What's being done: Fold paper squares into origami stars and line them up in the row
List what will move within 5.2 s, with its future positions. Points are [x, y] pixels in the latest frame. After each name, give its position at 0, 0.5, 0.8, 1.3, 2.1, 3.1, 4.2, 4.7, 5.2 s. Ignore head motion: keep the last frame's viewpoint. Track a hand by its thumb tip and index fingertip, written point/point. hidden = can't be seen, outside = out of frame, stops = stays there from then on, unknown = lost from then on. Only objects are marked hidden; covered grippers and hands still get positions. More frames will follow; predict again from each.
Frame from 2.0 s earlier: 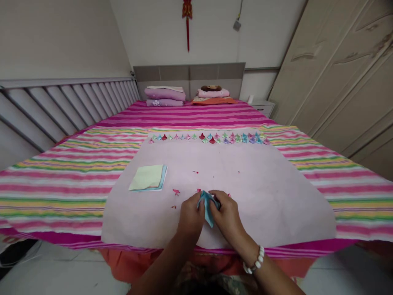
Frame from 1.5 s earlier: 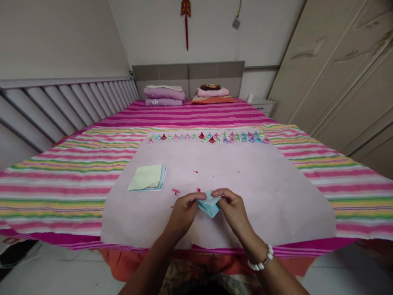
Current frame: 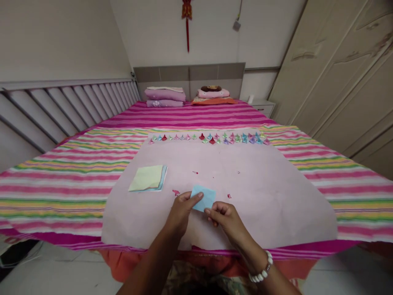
light blue origami paper: [203, 199] [206, 204] [209, 206] [208, 204] [208, 204] [208, 204] [206, 205] stops
left hand: [204, 193]/[204, 201] [205, 194]/[206, 202] [211, 204]/[208, 197] [205, 207]/[202, 196] [204, 207]/[202, 193] [206, 212]/[207, 205] [204, 212]/[210, 211] [208, 216]/[207, 202] [209, 205]/[206, 209]
right hand: [204, 208]/[211, 217] [205, 211]/[209, 214] [210, 202]/[215, 209] [211, 204]/[212, 207] [211, 205]/[211, 207] [211, 205]/[211, 206] [211, 207]/[210, 207] [210, 204]/[212, 209] [208, 206]/[213, 212]

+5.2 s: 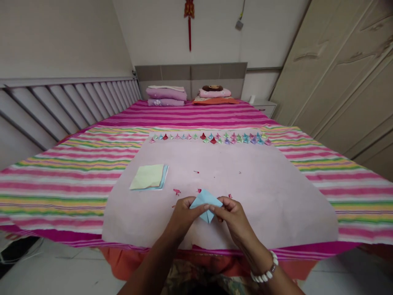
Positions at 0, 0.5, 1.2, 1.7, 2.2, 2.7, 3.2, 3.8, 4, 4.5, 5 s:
light blue origami paper: [206, 204] [204, 202] [205, 199] [214, 220] [208, 204] [209, 205] [206, 209] [205, 210] [205, 209] [204, 203] [208, 201]
left hand: [211, 205]/[208, 209] [198, 197]/[196, 203] [203, 204]/[205, 207] [211, 222]/[212, 230] [195, 195]/[207, 200] [206, 204]/[210, 202] [203, 196]/[203, 203] [210, 203]/[206, 200] [205, 198]/[203, 203] [213, 209]/[211, 213] [204, 203]/[204, 211]
right hand: [209, 205]/[214, 211] [215, 203]/[216, 207] [214, 212]/[210, 194] [216, 220]/[213, 211] [212, 206]/[216, 208] [213, 204]/[214, 204] [215, 208]/[213, 206] [208, 204]/[211, 210] [210, 204]/[212, 210] [210, 202]/[212, 207] [211, 198]/[213, 206]

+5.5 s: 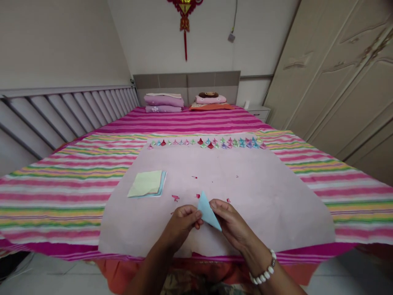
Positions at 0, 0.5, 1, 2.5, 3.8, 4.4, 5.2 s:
light blue origami paper: [208, 212] [209, 211] [210, 205] [205, 202] stops
left hand: [202, 212]/[200, 220] [204, 212]/[202, 219] [211, 208]/[206, 197] [206, 206]/[203, 216] [204, 205]/[198, 191] [206, 209]/[204, 206] [203, 210]/[209, 207]
right hand: [210, 204]/[210, 213] [209, 208]/[208, 210] [209, 206]/[207, 209] [207, 207]/[208, 206] [206, 209]/[208, 220] [209, 209]/[210, 196] [212, 209]/[209, 208]

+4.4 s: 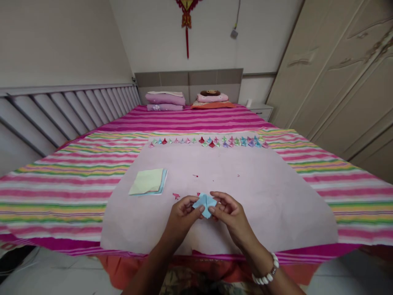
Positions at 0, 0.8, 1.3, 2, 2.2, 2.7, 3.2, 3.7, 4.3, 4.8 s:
light blue origami paper: [205, 204] [205, 203] [205, 202] [205, 204] [205, 204] [205, 205] [208, 202] [209, 212] [207, 228] [203, 215]
left hand: [207, 208]/[205, 204] [204, 208]/[209, 205] [201, 211]/[215, 202] [215, 217]/[214, 198] [218, 219]/[216, 200] [211, 208]/[207, 206] [207, 205]/[209, 212] [206, 209]/[206, 217] [209, 226]/[206, 236] [191, 201]/[201, 202]
right hand: [210, 208]/[210, 195] [213, 207]/[209, 206] [215, 208]/[210, 207] [216, 207]/[211, 207] [216, 206]/[212, 208] [210, 208]/[211, 199] [212, 203]/[215, 192] [228, 226]/[209, 196] [213, 225]/[214, 223] [211, 213]/[215, 217]

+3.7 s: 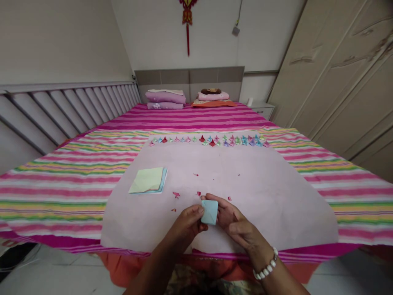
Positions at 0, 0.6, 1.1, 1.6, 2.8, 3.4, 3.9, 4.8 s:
light blue origami paper: [209, 211] [207, 227] [203, 214] [203, 210] [204, 216] [205, 214] [203, 207] [208, 213]
left hand: [206, 208]/[206, 216] [209, 225]/[206, 235] [191, 201]/[201, 201] [203, 213]/[204, 211] [206, 216]/[204, 203] [200, 207]/[198, 217] [197, 203]/[198, 198] [205, 211]/[208, 206]
right hand: [228, 226]/[210, 195] [213, 224]/[214, 222] [211, 212]/[215, 216] [208, 212]/[211, 214] [207, 212]/[209, 213] [210, 210]/[212, 214] [210, 209]/[209, 211] [209, 207]/[207, 206]

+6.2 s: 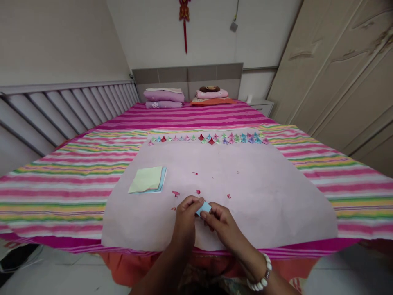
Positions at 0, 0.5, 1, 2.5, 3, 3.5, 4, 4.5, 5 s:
left hand: [204, 199]/[203, 209] [208, 206]/[203, 192] [208, 213]/[206, 207] [208, 208]/[202, 192] [207, 206]/[205, 208] [203, 204]/[201, 204] [206, 211]/[206, 201] [206, 210]/[209, 210] [207, 211]/[202, 223]
right hand: [200, 212]/[207, 221] [209, 207]/[212, 204] [208, 210]/[209, 205] [208, 209]/[208, 200] [207, 208]/[210, 209] [209, 206]/[214, 204] [209, 210]/[216, 202] [208, 209]/[207, 200] [208, 208]/[211, 213]

